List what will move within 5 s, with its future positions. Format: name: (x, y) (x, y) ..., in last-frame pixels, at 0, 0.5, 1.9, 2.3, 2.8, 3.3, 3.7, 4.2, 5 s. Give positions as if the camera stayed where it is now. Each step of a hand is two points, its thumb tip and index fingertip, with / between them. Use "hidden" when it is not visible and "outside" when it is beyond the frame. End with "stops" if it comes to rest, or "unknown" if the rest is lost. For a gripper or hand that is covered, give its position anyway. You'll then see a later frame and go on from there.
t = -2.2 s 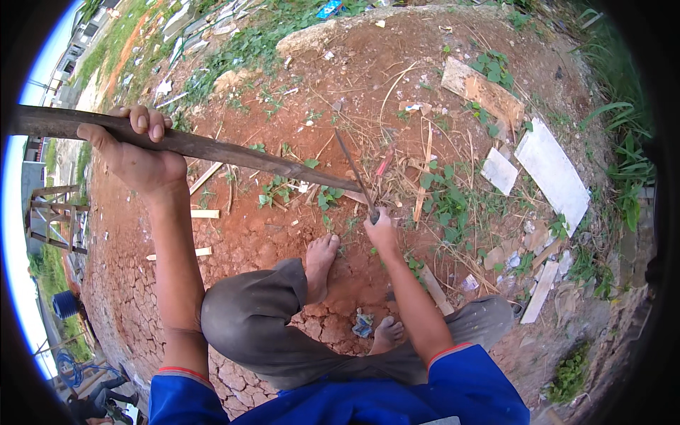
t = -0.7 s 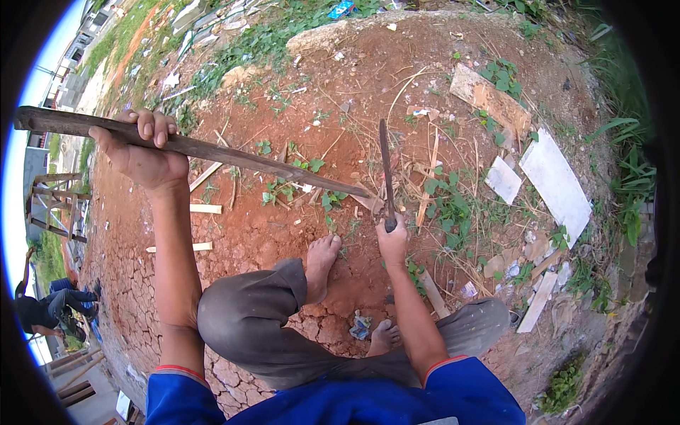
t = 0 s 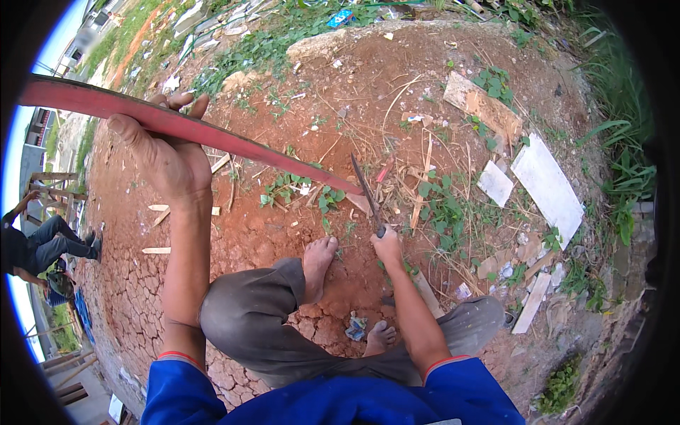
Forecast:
long wooden stake with one red side: (221, 139) (223, 138) (217, 125) (226, 123) (236, 116) (234, 122) (227, 125) (221, 134) (222, 141)
machete with black handle: (368, 194) (364, 190) (376, 205) (372, 195) (368, 197) (377, 207) stops
left hand: (107, 127)/(149, 99) (120, 116)/(148, 100) (138, 96)/(168, 88) (144, 86)/(167, 89) (158, 64)/(173, 72) (156, 66)/(170, 76) (151, 82)/(164, 91) (141, 91)/(154, 99) (142, 100)/(151, 106)
right hand: (375, 236)/(381, 228) (370, 229)/(380, 221) (379, 247)/(387, 243) (378, 236)/(386, 229) (376, 233)/(384, 229) (376, 234)/(376, 235) (375, 241)/(379, 238) (375, 242)/(381, 240) (379, 245)/(386, 241)

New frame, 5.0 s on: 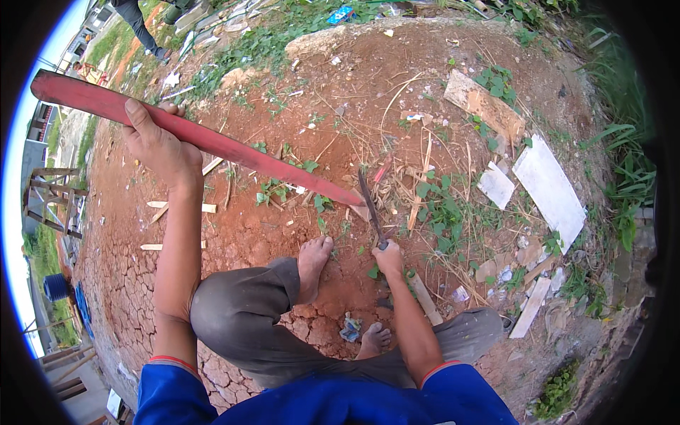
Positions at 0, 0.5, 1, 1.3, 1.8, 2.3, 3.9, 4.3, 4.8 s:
long wooden stake with one red side: (210, 141) (231, 152) (230, 155) (234, 152) (231, 148) (228, 140) (203, 136) (210, 143) (205, 149)
machete with black handle: (372, 208) (363, 185) (366, 197) (359, 188) (364, 191) (374, 206) (374, 189) (369, 211) (380, 203)
left hand: (129, 102)/(140, 107) (146, 100)/(147, 116) (139, 113)/(150, 111) (146, 104)/(156, 107) (145, 100)/(158, 101) (150, 91)/(161, 94) (158, 87)/(155, 99) (156, 91)/(152, 104) (154, 101)/(149, 116)
right hand: (375, 246)/(383, 242) (371, 236)/(381, 229) (368, 237)/(378, 229) (367, 238)/(377, 229) (368, 236)/(378, 229) (373, 243)/(382, 240) (379, 234)/(390, 223) (372, 250)/(381, 242) (377, 248)/(385, 242)

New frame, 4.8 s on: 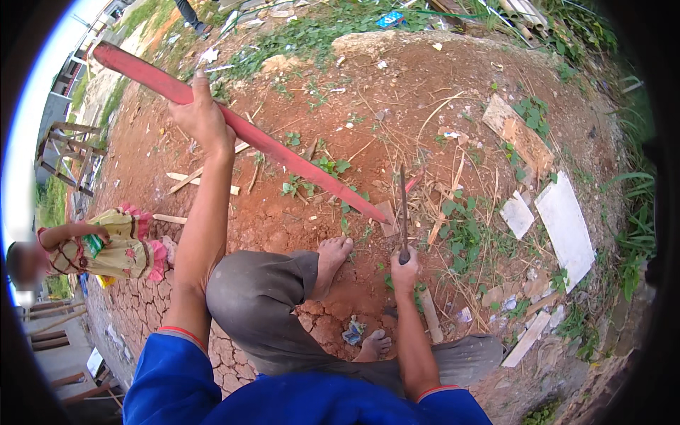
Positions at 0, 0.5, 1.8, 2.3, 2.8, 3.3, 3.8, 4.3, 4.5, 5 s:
long wooden stake with one red side: (244, 130) (240, 120) (223, 165) stops
machete with black handle: (404, 212) (416, 233) hidden hidden (445, 229) (426, 152) (341, 71) (311, 65) (291, 69) (283, 88)
short flat wooden slat: (430, 316) (430, 316) (430, 316) (430, 316) (430, 316) (430, 316) (430, 316) (441, 326) (442, 319) (578, 229)
left hand: (201, 72)/(192, 85) (318, 117)/(311, 54) unknown
right hand: (394, 257)/(402, 252) (419, 265)/(424, 262) (467, 263)/(476, 245) (454, 250)/(463, 242) (442, 250)/(450, 242) (444, 256)/(454, 211) (419, 288)/(436, 285) (413, 292)/(418, 283) (408, 290)/(417, 278) (569, 251)/(580, 260)

